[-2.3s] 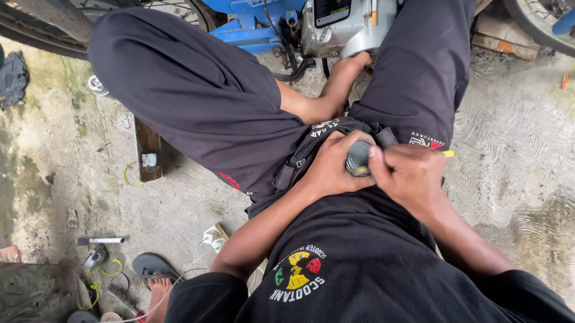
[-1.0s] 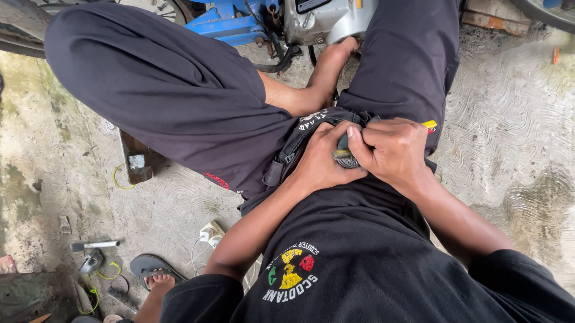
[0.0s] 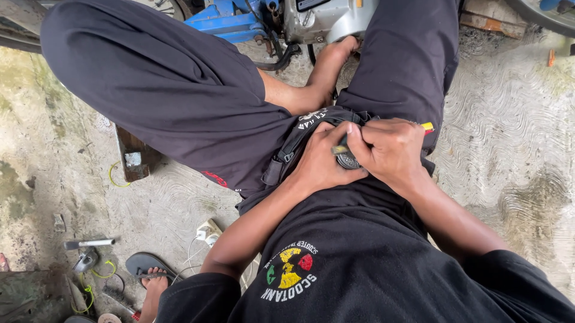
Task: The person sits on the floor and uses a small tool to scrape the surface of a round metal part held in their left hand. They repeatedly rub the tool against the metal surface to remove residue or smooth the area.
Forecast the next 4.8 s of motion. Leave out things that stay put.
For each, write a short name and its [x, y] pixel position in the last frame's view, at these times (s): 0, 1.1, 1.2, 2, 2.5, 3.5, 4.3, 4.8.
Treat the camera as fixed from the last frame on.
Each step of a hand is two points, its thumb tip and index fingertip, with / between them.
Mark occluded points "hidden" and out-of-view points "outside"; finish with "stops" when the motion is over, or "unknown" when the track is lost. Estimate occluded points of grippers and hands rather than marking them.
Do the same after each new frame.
small yellow-handled wire brush: [343, 149] [346, 154] [349, 159] [359, 161] [370, 152] [358, 165] [369, 158] [367, 158]
left hand: [368, 170]/[355, 138] [371, 168]/[361, 135] [371, 169]/[363, 135] [368, 164]/[362, 134] stops
right hand: [355, 120]/[377, 155] [355, 125]/[378, 156] [357, 130]/[383, 160] [365, 133]/[391, 163] [380, 124]/[404, 157] [361, 137]/[385, 164] [377, 131]/[397, 160] [376, 129]/[394, 157]

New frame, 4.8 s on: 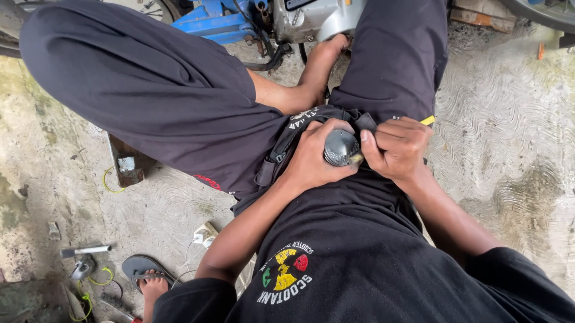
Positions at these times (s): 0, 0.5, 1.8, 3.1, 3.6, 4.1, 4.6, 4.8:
round grey metal part: [341, 147] [344, 147] [343, 148] [343, 157] stops
small yellow-handled wire brush: [358, 157] [364, 156] [363, 154] [364, 169] [367, 169] [367, 164] [368, 158] [368, 167]
left hand: [359, 163]/[354, 130] [362, 166]/[357, 131] [362, 164]/[356, 133] [354, 176]/[360, 146] [352, 178]/[361, 149] stops

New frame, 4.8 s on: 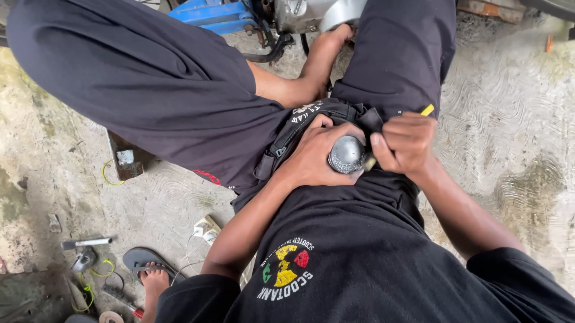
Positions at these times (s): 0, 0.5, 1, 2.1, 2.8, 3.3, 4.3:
round grey metal part: [347, 154] [346, 153] [343, 152] [338, 139] [336, 139] [341, 141] [342, 138]
small yellow-handled wire brush: [371, 162] [371, 163] [368, 161] [370, 135] [366, 122] [366, 122] [372, 127]
left hand: [357, 176]/[364, 142] [358, 174]/[364, 142] [357, 171]/[359, 139] [362, 149]/[346, 117] [358, 147]/[331, 118] [358, 151]/[342, 124] [357, 151]/[342, 121]
right hand: [373, 131]/[397, 153] [374, 132]/[399, 154] [375, 131]/[398, 157] [373, 123]/[373, 113] [364, 124]/[360, 114] [360, 121]/[360, 116] [369, 131]/[367, 130]

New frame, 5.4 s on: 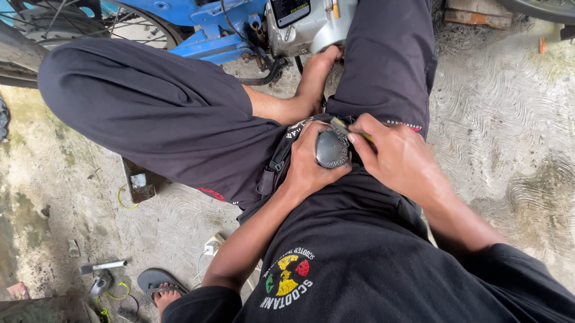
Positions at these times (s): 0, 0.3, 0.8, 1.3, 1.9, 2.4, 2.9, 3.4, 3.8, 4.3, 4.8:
small yellow-handled wire brush: [357, 133] [360, 138] [359, 137] [360, 140] [362, 147] [356, 148] [353, 150] [351, 152] [351, 131] [352, 142] [355, 150]
right hand: [355, 138]/[358, 135] [364, 143]/[366, 142] [363, 144]/[365, 140] [363, 148]/[366, 145] [367, 152]/[369, 152] [358, 158]/[365, 160] [356, 159]/[363, 159] [353, 161]/[360, 160] [349, 136]/[354, 132] [351, 149]/[353, 146] [355, 157]/[358, 154]

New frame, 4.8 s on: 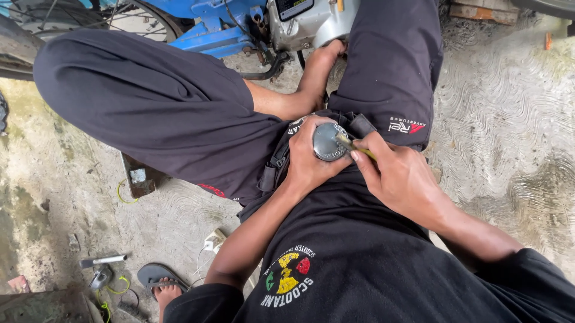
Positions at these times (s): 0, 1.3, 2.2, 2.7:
round grey metal part: [330, 142] [307, 138] [311, 135] [312, 135]
small yellow-handled wire brush: [358, 147] [334, 135] [339, 129] [340, 130]
left hand: [350, 151]/[334, 124] [312, 147]/[322, 120] [331, 138]/[322, 115] [338, 140]/[323, 116]
right hand: [357, 154]/[361, 151] [334, 139]/[334, 135] [343, 130]/[341, 129] [344, 130]/[342, 127]

